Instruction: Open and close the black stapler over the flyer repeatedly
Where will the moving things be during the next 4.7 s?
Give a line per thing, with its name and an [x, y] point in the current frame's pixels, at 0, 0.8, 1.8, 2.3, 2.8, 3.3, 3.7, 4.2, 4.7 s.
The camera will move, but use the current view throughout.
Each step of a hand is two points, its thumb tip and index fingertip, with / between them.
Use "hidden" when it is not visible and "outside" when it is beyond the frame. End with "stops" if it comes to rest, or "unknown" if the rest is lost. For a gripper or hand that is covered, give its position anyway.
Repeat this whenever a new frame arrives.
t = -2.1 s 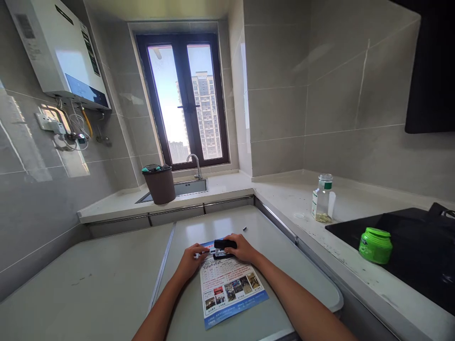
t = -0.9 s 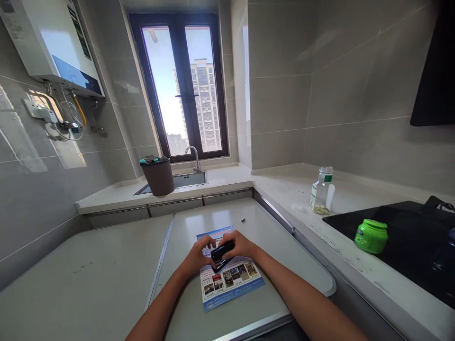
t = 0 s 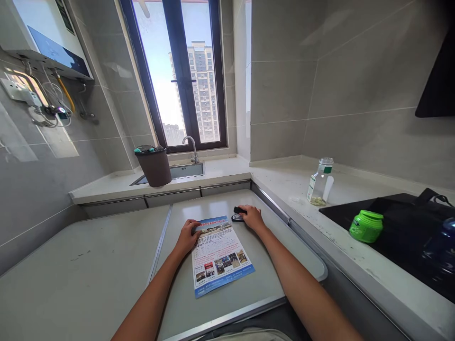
black stapler: [239, 214] [231, 219] [229, 221] [230, 221] [228, 221] [228, 223] [228, 222] [235, 217] [235, 211]
right hand: [241, 213]/[238, 207] [233, 219]/[225, 213] [233, 221]/[222, 217] [233, 222]/[221, 217] [233, 222]/[221, 217] [234, 224]/[221, 220] [234, 226]/[222, 219] [240, 221]/[235, 212] [239, 214]/[239, 209]

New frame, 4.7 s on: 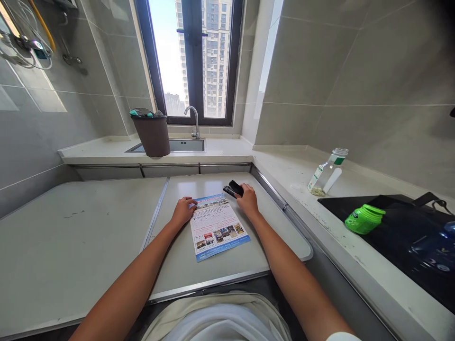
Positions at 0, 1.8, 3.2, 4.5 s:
black stapler: [234, 190] [246, 211] [176, 215] [176, 215]
blue and white flyer: [217, 225] [250, 226] [179, 233] [179, 233]
left hand: [195, 205]/[198, 204] [185, 203]/[189, 201] [142, 195]/[142, 197] [147, 191]/[144, 202]
right hand: [236, 194]/[237, 189] [244, 204]/[244, 209] [179, 194]/[179, 192] [248, 192]/[246, 197]

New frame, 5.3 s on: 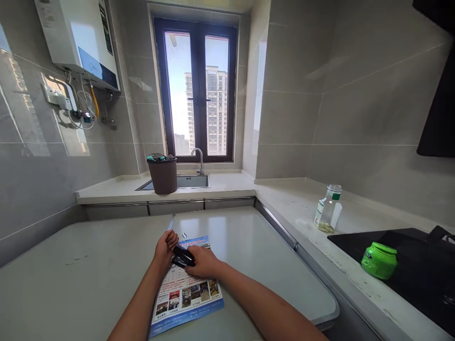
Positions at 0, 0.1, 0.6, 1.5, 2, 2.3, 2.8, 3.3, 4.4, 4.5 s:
black stapler: [183, 257] [193, 255] [220, 251] stops
blue and white flyer: [187, 283] [196, 281] [228, 273] stops
left hand: [174, 229]/[167, 241] [179, 230]/[173, 242] [204, 247]/[199, 256] [209, 261]/[211, 252] [210, 258]/[213, 252] stops
right hand: [188, 269]/[189, 258] [197, 268]/[197, 258] [226, 261]/[225, 255] [228, 252]/[226, 244] [238, 250]/[229, 246] [236, 246]/[230, 241] [236, 246]/[230, 242] [235, 244]/[231, 243] [225, 246]/[225, 243] [224, 253]/[225, 248]

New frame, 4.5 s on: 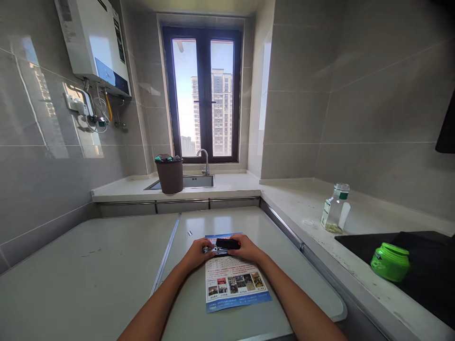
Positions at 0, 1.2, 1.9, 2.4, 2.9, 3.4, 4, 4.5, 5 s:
small strip of staples: [190, 233] [190, 233] [190, 233] [190, 233] [190, 233] hidden hidden [196, 241] [206, 232]
small strip of staples: hidden [210, 235] [207, 232] [217, 236] [219, 237] [250, 231] stops
left hand: [215, 253]/[214, 251] [208, 236]/[211, 236] [204, 231]/[204, 231] [215, 238]/[215, 236] [214, 240]/[214, 235] [195, 239]/[195, 234] [191, 240]/[195, 238] [193, 241]/[195, 240] [203, 236]/[207, 235]
right hand: [229, 251]/[229, 246] [231, 242]/[220, 239] [229, 253]/[228, 246] [224, 245]/[221, 237] [226, 240]/[220, 240] [254, 234]/[251, 234] [252, 234]/[249, 231] stops

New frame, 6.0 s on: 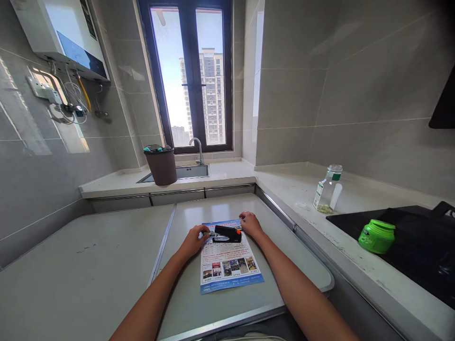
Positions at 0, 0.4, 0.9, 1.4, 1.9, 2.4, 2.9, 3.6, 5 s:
black stapler: [227, 234] [227, 234] [227, 234] [221, 238] [218, 243] [238, 217] [242, 220] [236, 225] [232, 225]
blue and white flyer: [228, 256] [228, 256] [228, 256] [228, 256] [228, 256] [228, 257] [213, 257] stops
left hand: [209, 235]/[210, 233] [210, 236]/[212, 235] [205, 237]/[209, 238] [207, 240]/[209, 239] [211, 244]/[210, 238] [206, 240]/[209, 229] [194, 229]/[199, 226] stops
right hand: [244, 221]/[239, 218] [243, 221]/[239, 218] [238, 218]/[235, 216] [220, 243]/[217, 235] [217, 248]/[212, 239] [240, 220]/[236, 211] [246, 222]/[241, 215] [236, 229]/[230, 223] [231, 226]/[226, 221]

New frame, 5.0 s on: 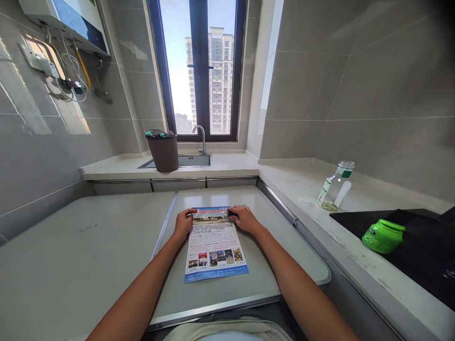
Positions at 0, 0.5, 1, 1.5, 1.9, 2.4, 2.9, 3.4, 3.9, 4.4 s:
black stapler: [232, 215] [231, 216] [231, 217] [238, 214] [221, 218] [223, 229] [237, 230] [254, 230] stops
blue and white flyer: [214, 242] [214, 243] [215, 243] [213, 243] [213, 244] [224, 245] [236, 244] [253, 244] [250, 244] [250, 241]
left hand: [194, 215]/[198, 212] [194, 215]/[198, 212] [194, 216]/[198, 213] [193, 217]/[197, 213] [193, 217]/[198, 214] [195, 217]/[198, 213] [196, 215]/[197, 214] [195, 215]/[197, 213] [187, 210]/[188, 210] [188, 211]/[189, 211]
right hand: [231, 216]/[226, 211] [230, 218]/[225, 213] [231, 220]/[225, 217] [244, 217]/[237, 210] [221, 221]/[219, 212] [225, 235]/[220, 228] [237, 237]/[229, 228] [251, 225]/[246, 226] [242, 207]/[243, 210] [243, 216]/[242, 210]

